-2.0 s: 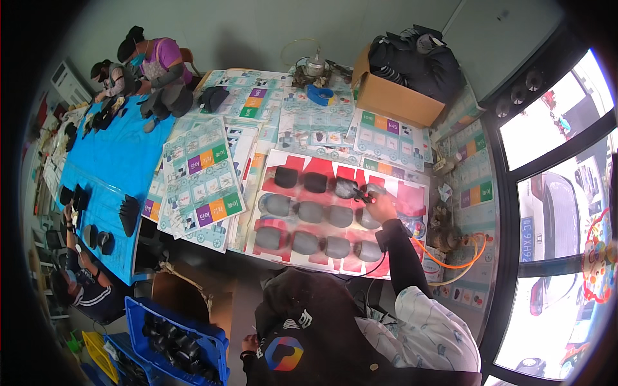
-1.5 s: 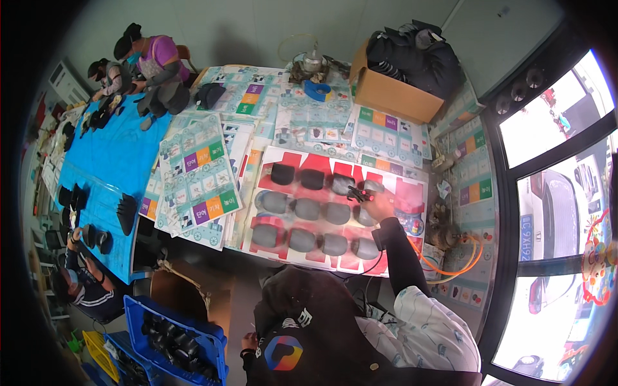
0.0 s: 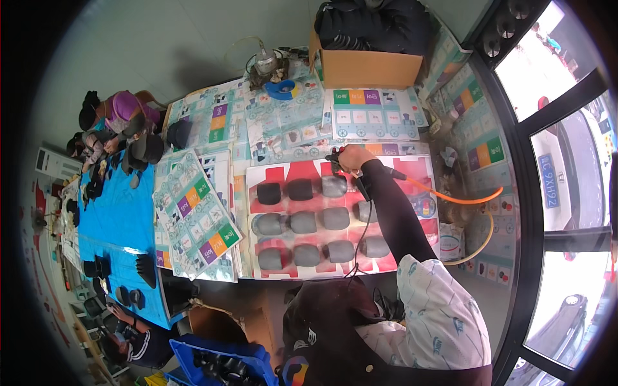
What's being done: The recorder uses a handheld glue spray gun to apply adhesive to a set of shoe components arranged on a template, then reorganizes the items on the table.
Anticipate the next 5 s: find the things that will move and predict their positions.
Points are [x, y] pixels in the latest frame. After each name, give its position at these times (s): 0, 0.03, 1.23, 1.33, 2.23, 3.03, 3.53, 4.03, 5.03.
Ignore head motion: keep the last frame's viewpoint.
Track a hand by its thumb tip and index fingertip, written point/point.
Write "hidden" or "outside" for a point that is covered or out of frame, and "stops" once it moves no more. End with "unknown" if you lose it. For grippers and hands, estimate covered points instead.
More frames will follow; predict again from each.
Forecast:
glue spray gun with orange hose: [338, 160] [337, 161] [355, 181] [354, 181] [310, 187] [313, 192] [315, 193] [315, 194] [320, 191]
left hand: [283, 341]/[283, 342] [284, 341]/[283, 342] [282, 341]/[281, 342] [279, 338]/[279, 339] [273, 340]/[276, 339] stops
right hand: [345, 165]/[347, 167] [346, 164]/[348, 166] [364, 183]/[365, 185] [361, 190]/[362, 190] [309, 189]/[313, 181] [313, 195]/[311, 187] [317, 195]/[313, 186] [321, 198]/[319, 186] [324, 193]/[323, 185]

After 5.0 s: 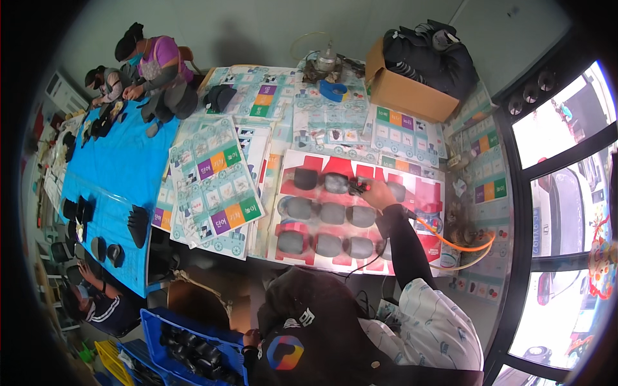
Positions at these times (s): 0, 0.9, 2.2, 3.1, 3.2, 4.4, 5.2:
glue spray gun with orange hose: [359, 186] [348, 162] [351, 174] [339, 179] [344, 179] [319, 178] [318, 181]
right hand: [363, 189]/[362, 182] [355, 159]/[355, 162] [360, 176]/[361, 170] [342, 186]/[341, 172] [344, 186]/[343, 172] [323, 181]/[321, 174] [320, 186]/[317, 176]

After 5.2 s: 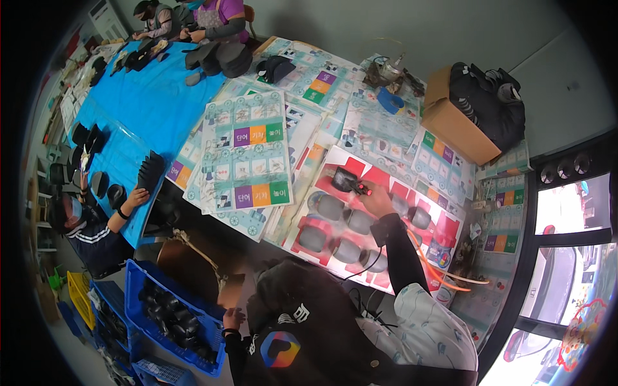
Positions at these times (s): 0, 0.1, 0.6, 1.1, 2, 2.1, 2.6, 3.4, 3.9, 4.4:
glue spray gun with orange hose: [359, 187] [359, 190] [360, 194] [364, 192] [358, 194] [363, 188] [361, 169] [366, 165] [371, 171] [366, 175]
left hand: [236, 306]/[240, 307] [240, 309]/[243, 309] [247, 319]/[247, 319] [246, 318]/[246, 320] [245, 320]/[247, 323] [246, 318]/[246, 315] [243, 317]/[242, 314] [240, 314]/[239, 311] [242, 315]/[241, 313] [245, 318]/[243, 317]
right hand: [360, 192]/[360, 182] [360, 194]/[359, 183] [359, 195]/[359, 187] [367, 197]/[367, 188] [362, 199]/[360, 190] [365, 192]/[365, 184] [366, 176]/[364, 167] [370, 171]/[370, 169] [376, 177]/[378, 178] [372, 180]/[371, 176]

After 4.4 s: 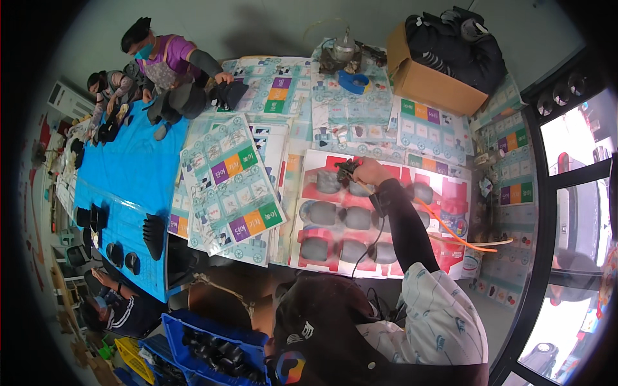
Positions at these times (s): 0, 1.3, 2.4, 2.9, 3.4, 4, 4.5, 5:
glue spray gun with orange hose: [349, 171] [466, 259] [454, 257] stops
teal printed cardboard sheet: [231, 184] [231, 184] [235, 191] [246, 188] [240, 184] stops
gray shoe toe cap: [314, 249] [314, 249] [314, 249] [314, 249] [310, 244] [221, 168] [224, 135] [224, 134]
gray shoe toe cap: [352, 252] [352, 252] [352, 252] [352, 252] [347, 246] [257, 186] [242, 136] [249, 135]
left hand: [280, 336]/[279, 335] [266, 274]/[267, 271] [257, 233]/[258, 231] [249, 245]/[241, 247] [329, 248]/[288, 235] [224, 176]/[218, 150] [222, 141]/[228, 122] [285, 197]/[250, 185]
right hand: [357, 174]/[356, 169] [467, 266]/[467, 256] [407, 288]/[412, 280] [347, 256]/[376, 245] [332, 250]/[368, 239] [259, 196]/[271, 161] [246, 135]/[246, 119] [326, 192]/[348, 181]

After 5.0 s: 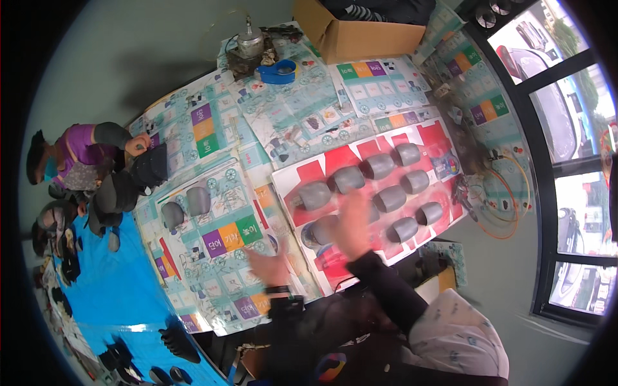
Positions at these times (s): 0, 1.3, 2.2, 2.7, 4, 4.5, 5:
gray shoe toe cap: [403, 230] [403, 230] [403, 230] [403, 230] [403, 230] [404, 233] [227, 293]
gray shoe toe cap: [430, 213] [430, 213] [430, 213] [430, 213] [430, 213] [431, 216] [313, 256]
gray shoe toe cap: [323, 231] [191, 239] [191, 246] stops
gray shoe toe cap: [368, 211] [233, 186] stops
gray shoe toe cap: [314, 196] [314, 196] [321, 189] [252, 228] [214, 240] stops
gray shoe toe cap: [349, 179] [349, 179] [355, 174] [332, 196] [241, 223] stops
left hand: [283, 237]/[240, 245] [202, 247]/[175, 226] [332, 183]/[287, 191] [278, 215]/[237, 206] [399, 230]/[361, 228] [412, 223]/[380, 217] [236, 281]/[221, 268]
right hand: [327, 212]/[344, 188] [238, 188]/[223, 165] [342, 180]/[373, 155] [324, 206]/[335, 173] [446, 225]/[466, 207] [420, 220]/[444, 198] [318, 262]/[306, 231]

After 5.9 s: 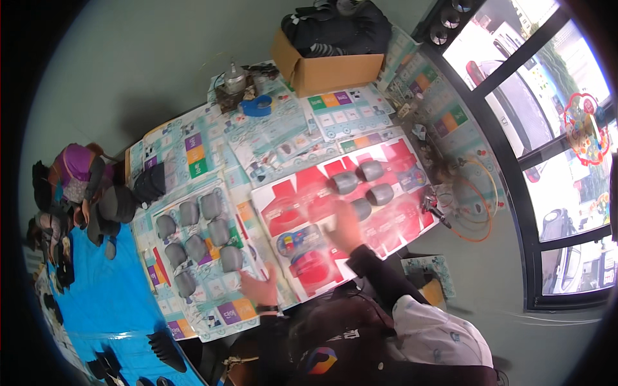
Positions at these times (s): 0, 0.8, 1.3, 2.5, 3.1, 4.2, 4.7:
gray shoe toe cap: [359, 209] [345, 218] [241, 309] [200, 314] stops
gray shoe toe cap: [380, 195] [369, 200] [285, 248] [212, 277] stops
gray shoe toe cap: [345, 182] [345, 182] [345, 182] [345, 182] [347, 183] [222, 308] [225, 303]
gray shoe toe cap: [371, 171] [371, 171] [371, 171] [371, 171] [396, 174] [250, 295] [249, 295]
left hand: [272, 265]/[238, 265] [359, 211]/[324, 216] [245, 304]/[230, 290] [305, 244]/[266, 245] [355, 183]/[321, 184] [228, 311]/[216, 293] [236, 312]/[227, 314]
right hand: [325, 223]/[334, 199] [361, 204]/[380, 184] [292, 260]/[281, 230] [372, 181]/[395, 164] [386, 183]/[405, 162] [254, 297]/[235, 281] [258, 306]/[238, 283]

